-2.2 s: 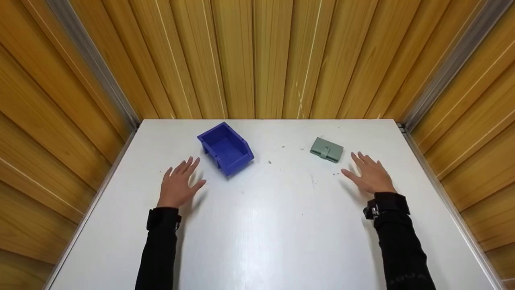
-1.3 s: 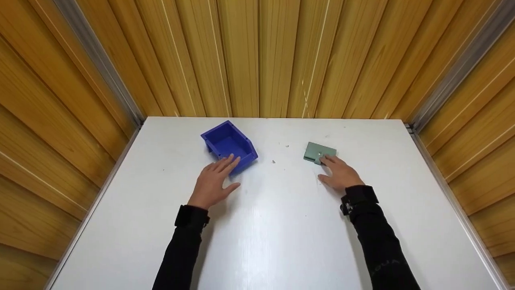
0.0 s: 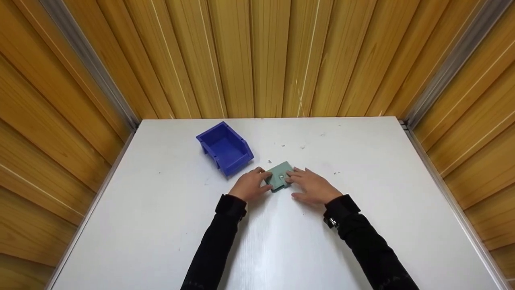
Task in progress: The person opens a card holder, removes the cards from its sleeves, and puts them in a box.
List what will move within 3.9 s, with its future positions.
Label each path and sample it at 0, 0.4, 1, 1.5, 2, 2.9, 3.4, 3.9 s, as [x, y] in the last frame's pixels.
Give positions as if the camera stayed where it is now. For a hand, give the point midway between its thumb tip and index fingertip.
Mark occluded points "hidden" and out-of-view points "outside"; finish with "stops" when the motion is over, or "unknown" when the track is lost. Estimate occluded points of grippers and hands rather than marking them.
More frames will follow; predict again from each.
green card holder: [279, 176] [282, 176] [282, 175] [285, 174] stops
left hand: [277, 183] [283, 185] [280, 174] [285, 170] [294, 169] [293, 170] [290, 172] [285, 172]
right hand: [293, 190] [296, 182] [297, 179] [298, 179] [298, 177] [298, 175] [300, 173] [313, 173]

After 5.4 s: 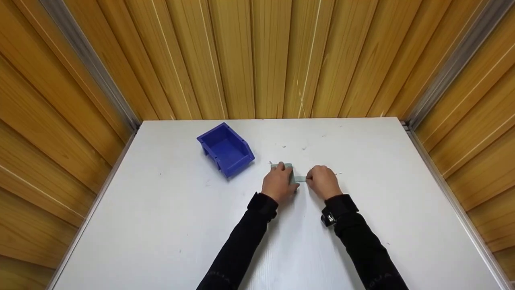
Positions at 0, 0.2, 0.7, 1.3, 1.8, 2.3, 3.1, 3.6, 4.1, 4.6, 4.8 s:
green card holder: [285, 175] [286, 175] [286, 175] [287, 176] [277, 179] [273, 180] stops
left hand: [298, 179] [300, 180] [300, 179] [293, 173] [267, 171] [258, 178] [260, 180] [273, 181] stops
right hand: [312, 182] [312, 181] [312, 181] [312, 181] [312, 181] [313, 181] [291, 179] [290, 181] stops

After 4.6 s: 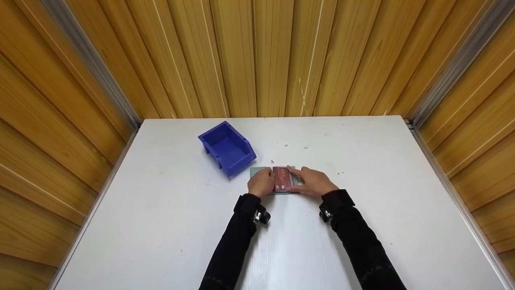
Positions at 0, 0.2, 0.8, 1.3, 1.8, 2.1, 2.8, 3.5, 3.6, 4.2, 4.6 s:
red VIP card: [282, 179] [281, 179] [280, 179] [270, 179] [258, 178] [260, 175] [261, 165] [238, 148] [234, 146] [230, 150] hidden
left hand: [277, 180] [277, 180] [275, 180] [265, 179] [255, 178] [256, 174] [257, 165] [233, 148] [230, 146] [228, 147] [227, 151]

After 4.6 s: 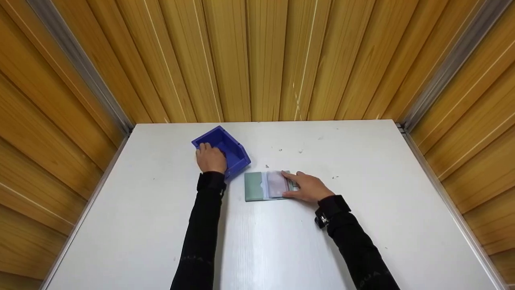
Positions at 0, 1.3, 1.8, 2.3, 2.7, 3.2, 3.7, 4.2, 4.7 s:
left hand: [222, 156] [220, 158] [220, 152] [227, 144] [229, 142] [251, 160] [260, 189] stops
right hand: [285, 187] [286, 187] [286, 188] [289, 193] [281, 188] [268, 196] [272, 192] [286, 186] [287, 186]

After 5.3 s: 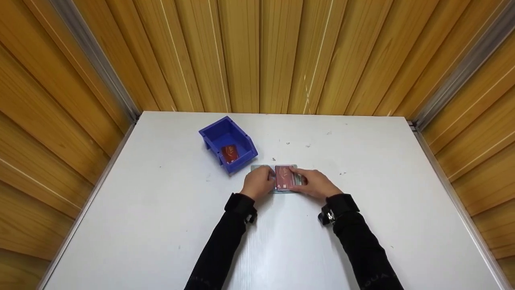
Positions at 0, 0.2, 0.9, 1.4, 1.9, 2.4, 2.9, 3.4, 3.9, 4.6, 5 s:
red VIP card: [284, 177] [284, 177] [284, 177] [284, 177] [284, 177] [282, 177] [273, 176] [262, 163] [233, 140] [229, 145] [230, 146]
left hand: [277, 181] [279, 182] [280, 179] [278, 180] [279, 181] [278, 180] [269, 178] [258, 164] [229, 142] stops

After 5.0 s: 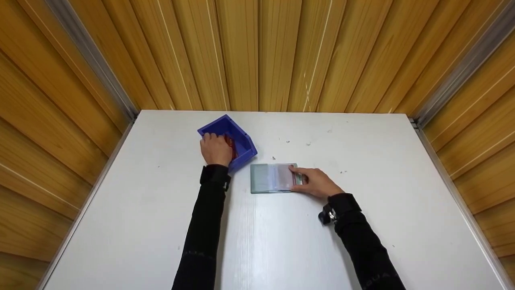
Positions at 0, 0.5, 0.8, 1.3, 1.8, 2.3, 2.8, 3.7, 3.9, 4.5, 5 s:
left hand: [228, 144] [228, 147] [228, 148] [227, 148] [227, 148] [227, 148] [253, 146] [294, 180] [286, 178] [268, 178] [266, 181]

